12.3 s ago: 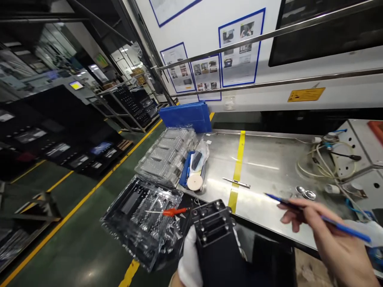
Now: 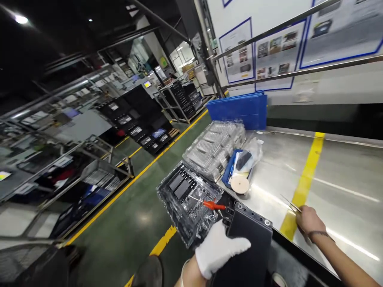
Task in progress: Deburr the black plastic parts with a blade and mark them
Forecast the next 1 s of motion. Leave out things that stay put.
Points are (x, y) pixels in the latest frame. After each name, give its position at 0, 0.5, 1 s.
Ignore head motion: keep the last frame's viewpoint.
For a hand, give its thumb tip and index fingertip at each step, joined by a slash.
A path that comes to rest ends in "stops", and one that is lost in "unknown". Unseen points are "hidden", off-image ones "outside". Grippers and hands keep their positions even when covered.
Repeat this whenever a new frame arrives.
black plastic housing: (247, 249) (229, 234) (227, 252)
metal deburring blade: (293, 206) (289, 241) (295, 256)
left hand: (250, 241)/(247, 226) (220, 208)/(231, 218) (212, 221)/(231, 220)
right hand: (291, 206)/(295, 205) (299, 261)/(289, 240) (309, 279)/(298, 262)

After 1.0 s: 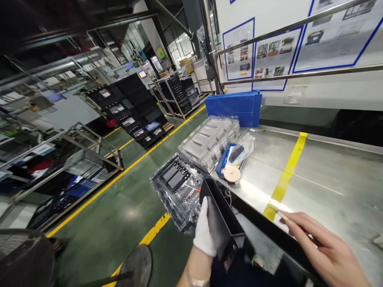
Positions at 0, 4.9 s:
metal deburring blade: (278, 210) (268, 229)
right hand: (286, 230)/(279, 219) (284, 244)/(274, 234)

